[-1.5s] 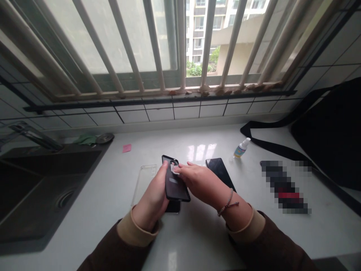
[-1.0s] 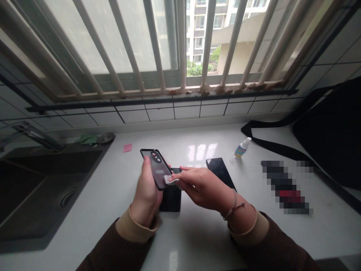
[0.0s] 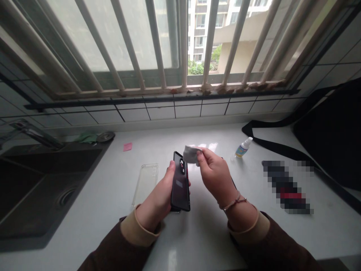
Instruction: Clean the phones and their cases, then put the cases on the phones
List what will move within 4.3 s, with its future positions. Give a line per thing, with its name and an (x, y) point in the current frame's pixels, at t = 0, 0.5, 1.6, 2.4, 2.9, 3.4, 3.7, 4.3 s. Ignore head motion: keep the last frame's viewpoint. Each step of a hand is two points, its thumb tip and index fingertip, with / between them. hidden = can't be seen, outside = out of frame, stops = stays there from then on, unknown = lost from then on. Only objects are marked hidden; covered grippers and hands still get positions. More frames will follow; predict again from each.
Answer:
black-rimmed translucent phone case: (180, 182) (183, 188) (179, 185) (183, 182) (174, 174) (162, 171) (151, 169) (146, 171)
small gray cleaning cloth: (191, 154) (187, 160) (193, 155) (189, 151) (184, 160) (178, 166) (176, 178) (173, 176)
left hand: (174, 162)/(190, 176) (179, 163)/(192, 182) (177, 163)/(193, 175) (178, 163)/(187, 167) (163, 158)/(169, 161) (147, 156)/(168, 156) (128, 158)/(150, 154) (124, 160)/(147, 159)
right hand: (196, 155)/(189, 151) (191, 160)/(183, 155) (194, 156)/(188, 160) (194, 156)/(187, 152) (186, 165)/(176, 158) (181, 172)/(171, 168) (178, 174)/(168, 175) (177, 178)/(167, 171)

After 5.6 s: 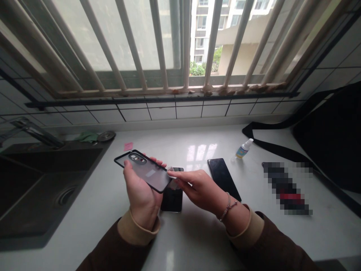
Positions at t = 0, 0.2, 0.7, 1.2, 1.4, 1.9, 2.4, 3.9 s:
black-rimmed translucent phone case: (145, 171) (145, 171) (146, 170) (151, 169) (151, 169) (156, 167) stops
small gray cleaning cloth: (174, 181) (173, 181) (173, 180) (169, 194) (169, 195) (173, 191) (172, 192) (175, 187)
left hand: (127, 160)/(146, 159) (125, 160)/(147, 159) (128, 159)/(146, 159) (134, 157)/(155, 161) (135, 155)/(156, 162) (148, 154)/(158, 163) (147, 154)/(159, 162) (145, 154)/(158, 161)
right hand: (178, 181)/(167, 176) (176, 184)/(166, 178) (175, 184)/(165, 179) (173, 194)/(161, 189) (174, 192)/(162, 188) (177, 184)/(166, 182) (175, 188)/(165, 187) (180, 178)/(169, 177)

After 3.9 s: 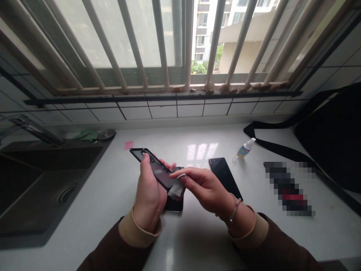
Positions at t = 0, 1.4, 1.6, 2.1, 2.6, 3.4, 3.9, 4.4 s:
black-rimmed translucent phone case: (156, 169) (184, 201) (183, 199) (183, 183) (169, 163) (174, 165) (174, 166) (171, 170)
small gray cleaning cloth: (177, 187) (189, 165) (189, 164) (177, 179) (176, 181) (180, 190) (182, 194) (182, 186)
left hand: (146, 152)/(160, 160) (197, 174)/(198, 186) (191, 168)/(196, 187) (187, 168)/(188, 169) (165, 153)/(167, 159) (164, 155)/(174, 151) (164, 155)/(182, 155) (162, 156)/(180, 156)
right hand: (182, 177)/(171, 176) (195, 166)/(185, 161) (195, 165)/(185, 161) (187, 179)/(175, 179) (178, 195)/(166, 194) (180, 179)/(172, 183) (177, 185)/(170, 190) (181, 172)/(174, 177)

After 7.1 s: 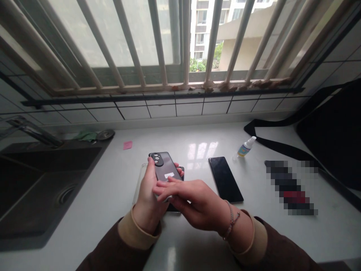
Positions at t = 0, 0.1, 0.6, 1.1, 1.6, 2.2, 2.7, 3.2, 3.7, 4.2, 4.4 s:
black-rimmed translucent phone case: (166, 172) (165, 173) (166, 173) (169, 178) (177, 186) (171, 181) (167, 177) (181, 186) (174, 179) (164, 172) (166, 172)
small gray cleaning cloth: (169, 197) (168, 204) (170, 197) (189, 174) (183, 167) (181, 167) (174, 185) (204, 155) (181, 174) (186, 183) (185, 179)
left hand: (153, 158)/(176, 164) (152, 158)/(173, 163) (156, 159)/(178, 161) (161, 157)/(179, 155) (171, 160)/(185, 158) unknown
right hand: (172, 201)/(158, 204) (171, 206)/(156, 211) (178, 198)/(165, 206) (192, 170)/(182, 171) (187, 167)/(178, 164) (183, 169)/(175, 167) (181, 184)/(169, 183) (212, 151)/(202, 149) (186, 173)/(175, 174) (192, 175)/(181, 178) (189, 172)/(180, 175)

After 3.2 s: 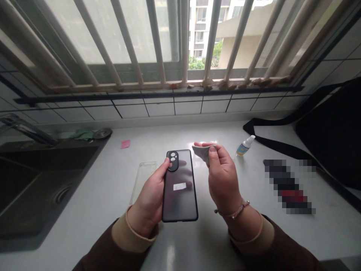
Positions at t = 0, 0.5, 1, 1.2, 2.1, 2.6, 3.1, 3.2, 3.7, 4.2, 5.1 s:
black-rimmed translucent phone case: (179, 185) (172, 179) (162, 171) (164, 171) (172, 170) (189, 168) (209, 166) (212, 166) (215, 169) (203, 176) (197, 177)
small gray cleaning cloth: (202, 154) (178, 173) (184, 183) (183, 178) (178, 182) (197, 164) (213, 156) (217, 155) (219, 158) (206, 164) (200, 167)
left hand: (172, 161)/(186, 162) (160, 159)/(174, 158) (150, 158)/(163, 158) (148, 156)/(163, 154) (173, 158)/(168, 160) (182, 164)/(184, 167) (197, 182)/(194, 181) (196, 180)/(194, 181) (191, 171)/(190, 179) (194, 176)/(191, 180) (203, 205)/(200, 203)
right hand: (210, 150)/(201, 148) (183, 173)/(172, 174) (190, 175)/(179, 178) (187, 171)/(178, 175) (178, 172)/(169, 173) (197, 158)/(192, 161) (217, 156)/(213, 160) (222, 159)/(218, 161) (224, 162)/(220, 165) (210, 168)/(206, 170) (203, 168)/(203, 174)

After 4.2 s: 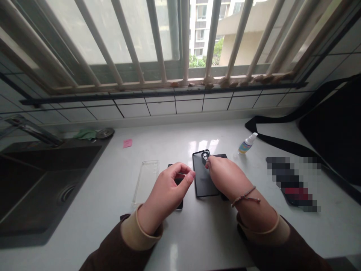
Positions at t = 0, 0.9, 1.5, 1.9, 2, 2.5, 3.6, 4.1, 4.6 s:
small gray cleaning cloth: (208, 162) (202, 165) (211, 152) (215, 146) (215, 143) (220, 144) (198, 153) (184, 172) (205, 163)
black smartphone: (224, 175) (224, 175) (224, 175) (224, 175) (224, 175) (224, 177) (201, 179) (189, 167) (188, 170)
left hand: (196, 173)/(193, 178) (205, 202)/(202, 200) (223, 204)/(217, 192) (224, 202)/(217, 193) (225, 203)/(218, 193) (230, 202)/(223, 186) (190, 164)/(211, 167) (178, 155)/(199, 158) (174, 155)/(197, 158)
right hand: (211, 166)/(208, 168) (204, 166)/(205, 172) (212, 153)/(212, 156) (217, 153)/(213, 153) (218, 151)/(214, 151) (223, 139)/(220, 140) (203, 159)/(191, 152) (194, 178)/(180, 177) (215, 155)/(206, 154)

